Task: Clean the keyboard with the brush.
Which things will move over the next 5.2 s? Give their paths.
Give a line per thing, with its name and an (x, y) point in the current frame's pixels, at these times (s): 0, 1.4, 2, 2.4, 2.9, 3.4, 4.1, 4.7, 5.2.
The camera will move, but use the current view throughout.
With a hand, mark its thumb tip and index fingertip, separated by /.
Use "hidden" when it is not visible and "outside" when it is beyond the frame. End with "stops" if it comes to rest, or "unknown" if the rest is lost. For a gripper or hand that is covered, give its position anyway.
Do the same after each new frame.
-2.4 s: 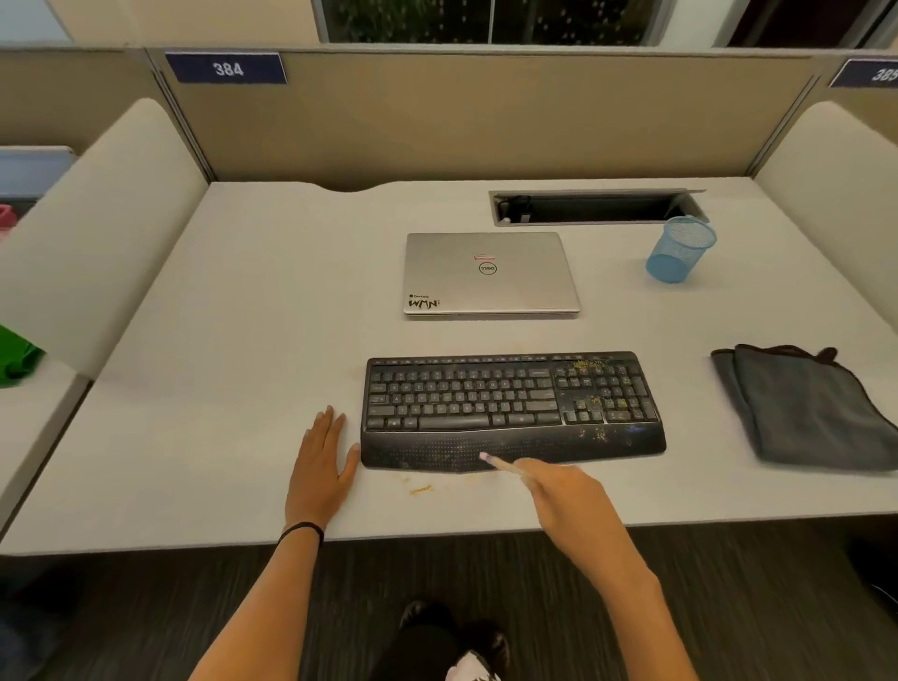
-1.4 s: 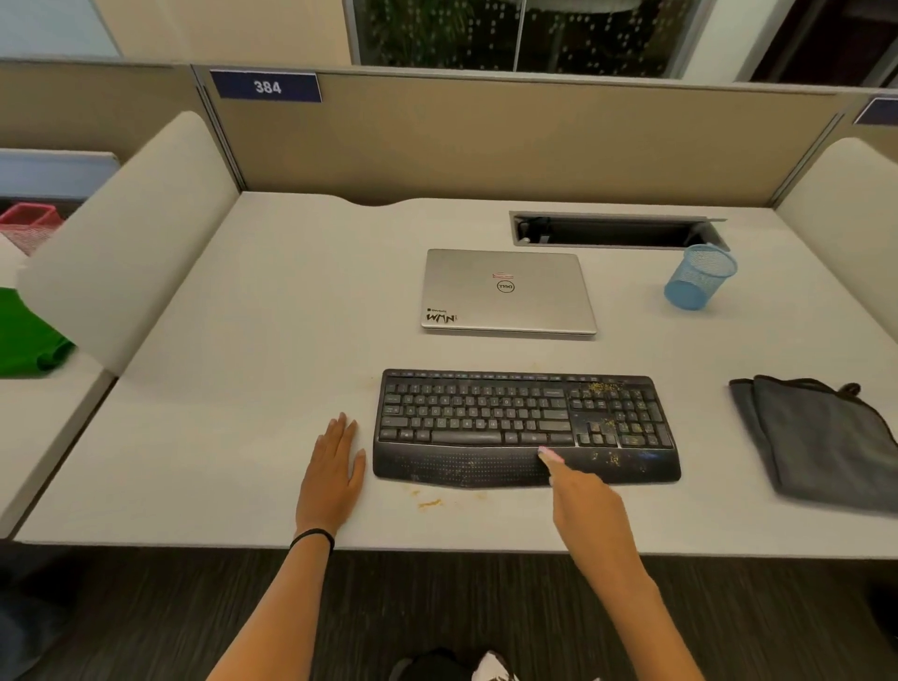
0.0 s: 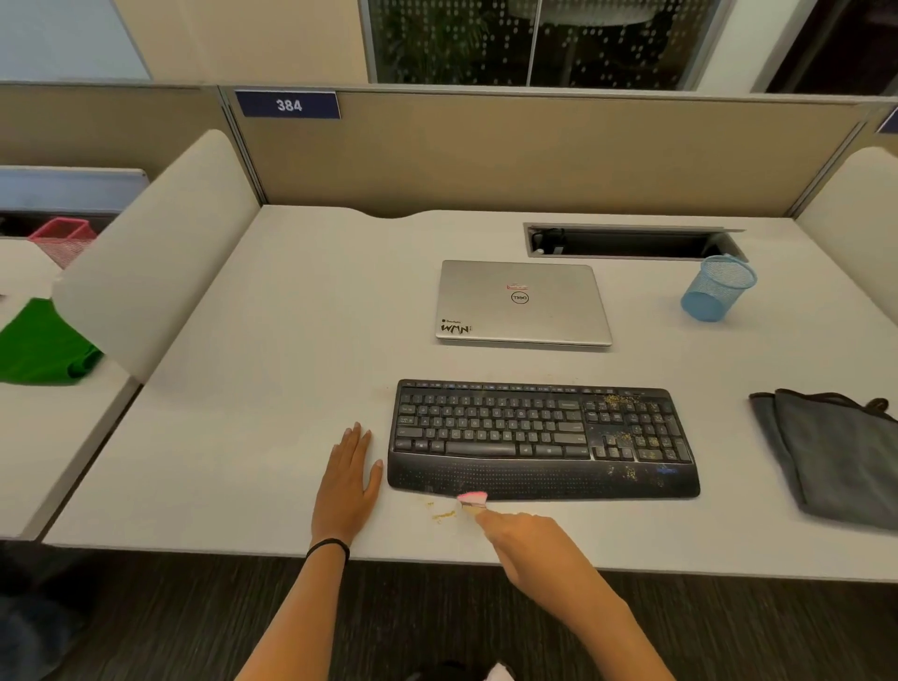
small wooden brush with pink bristles: (477, 507) (457, 497) (436, 464) (448, 496) (476, 473) (570, 475) (585, 457) (578, 454) (549, 410)
right hand: (494, 525)/(471, 499) (479, 507)/(451, 473) (463, 481)/(434, 458) (467, 502)/(432, 482) (503, 482)/(463, 464) (587, 473)/(567, 464) (603, 452)/(588, 445) (598, 457)/(574, 445) (565, 403)/(550, 397)

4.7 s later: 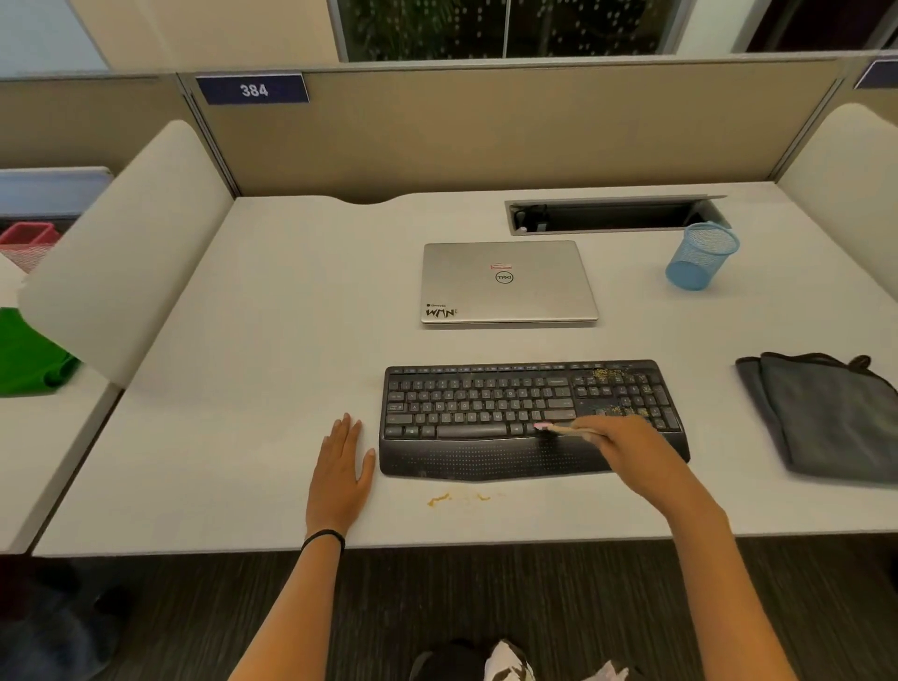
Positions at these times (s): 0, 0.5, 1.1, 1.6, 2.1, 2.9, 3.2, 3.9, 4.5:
small wooden brush with pink bristles: (567, 430) (536, 388) (450, 362) (564, 360) (490, 359) (562, 339) (556, 363) (580, 351) (573, 342)
right hand: (587, 431)/(563, 421) (552, 380)/(537, 374) (477, 353)/(464, 349) (586, 352)/(577, 345) (520, 352)/(507, 346) (592, 331)/(576, 328) (586, 360)/(573, 353) (610, 337)/(593, 339) (602, 323)/(586, 328)

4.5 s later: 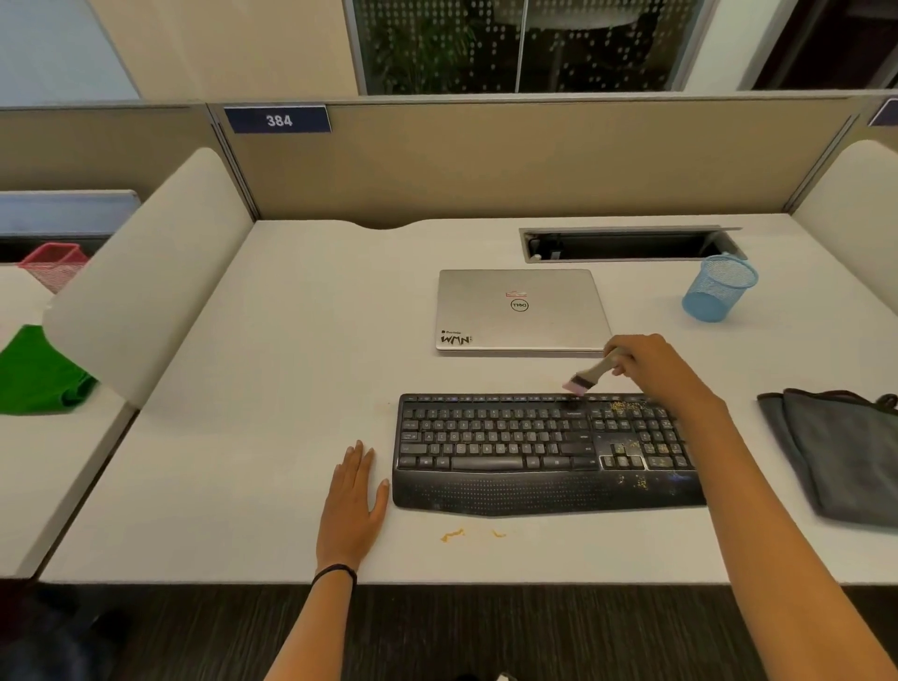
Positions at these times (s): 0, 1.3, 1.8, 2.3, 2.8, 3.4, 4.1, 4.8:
small wooden brush with pink bristles: (592, 375) (601, 379) (601, 402) (604, 412) (602, 410) (614, 422) (588, 408) (601, 410)
right hand: (622, 356)/(606, 361) (618, 371)/(607, 371) (619, 395)/(606, 396) (624, 402)/(610, 401) (627, 397)/(610, 397) (632, 412)/(616, 410) (618, 395)/(601, 399) (636, 408)/(611, 401)

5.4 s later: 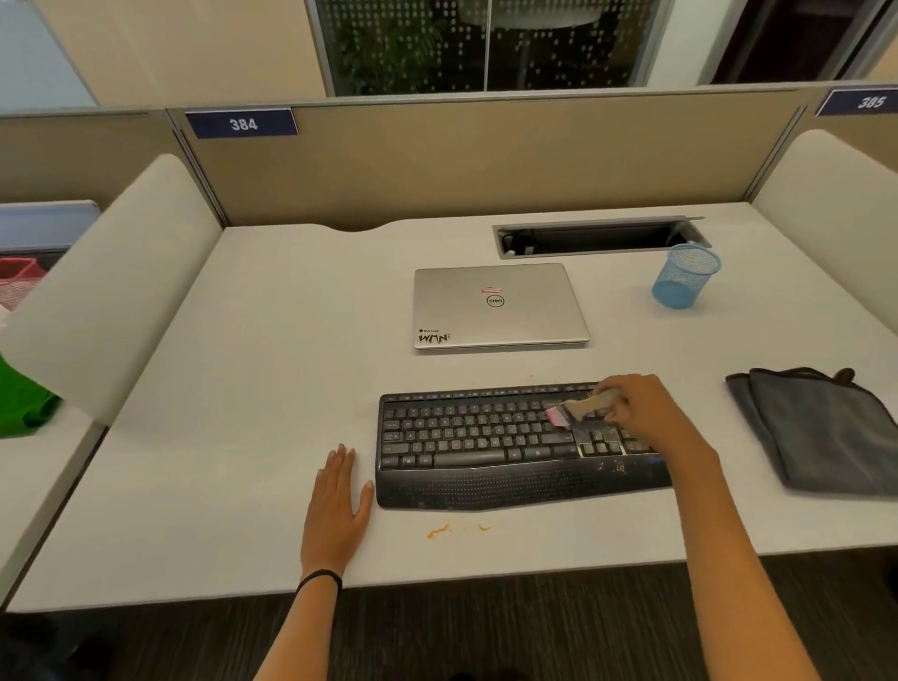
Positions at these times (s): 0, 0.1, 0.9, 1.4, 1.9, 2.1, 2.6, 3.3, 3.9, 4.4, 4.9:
small wooden brush with pink bristles: (582, 407) (583, 393) (577, 398) (581, 405) (598, 428) (600, 423) (598, 440) (603, 445) (639, 470) (629, 486) (643, 482)
right hand: (612, 405)/(592, 396) (615, 383)/(596, 382) (610, 390)/(592, 388) (609, 407)/(586, 398) (623, 426)/(602, 414) (632, 421)/(607, 410) (629, 438)/(605, 428) (641, 458)/(613, 433) (669, 499)/(644, 456) (665, 500)/(640, 464) (667, 503)/(655, 470)

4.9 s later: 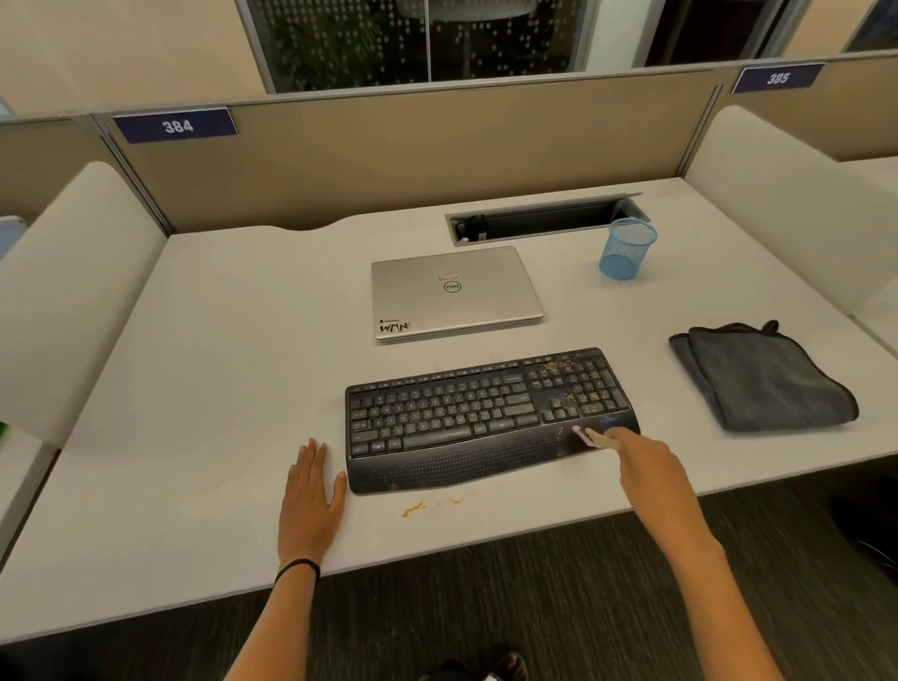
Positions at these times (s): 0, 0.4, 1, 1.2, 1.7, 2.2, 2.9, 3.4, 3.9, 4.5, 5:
small wooden brush with pink bristles: (596, 438) (593, 424) (572, 428) (531, 452) (565, 450) (564, 448) (540, 439) (561, 395) (564, 392) (573, 379) (587, 382)
right hand: (618, 454)/(607, 426) (617, 441)/(603, 417) (597, 452)/(569, 418) (565, 471)/(522, 435) (578, 474)/(558, 436) (585, 477)/(567, 438) (573, 450)/(537, 424) (590, 402)/(568, 378) (595, 384)/(571, 381) (608, 369)/(584, 370) (621, 373)/(601, 373)

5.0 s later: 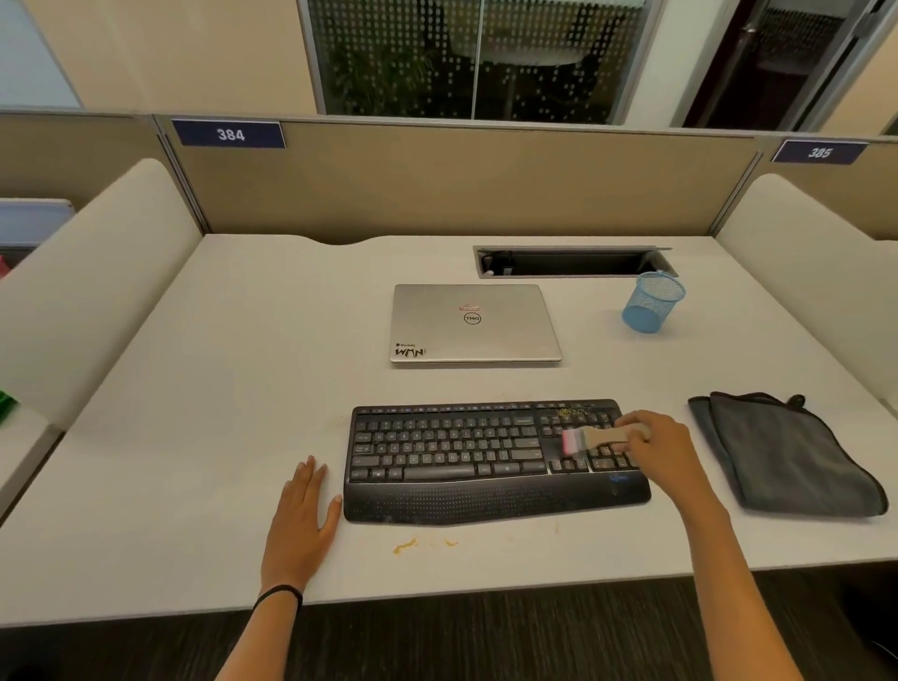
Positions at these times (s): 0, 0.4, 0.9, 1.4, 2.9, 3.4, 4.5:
small wooden brush with pink bristles: (600, 437) (592, 441) (608, 435) (590, 437) (604, 443) (603, 461) (587, 449)
right hand: (638, 432)/(616, 429) (631, 432)/(611, 430) (644, 430)/(624, 427) (617, 473)/(605, 436) (638, 446)/(618, 436) (639, 472)/(613, 450) (632, 446)/(604, 440)

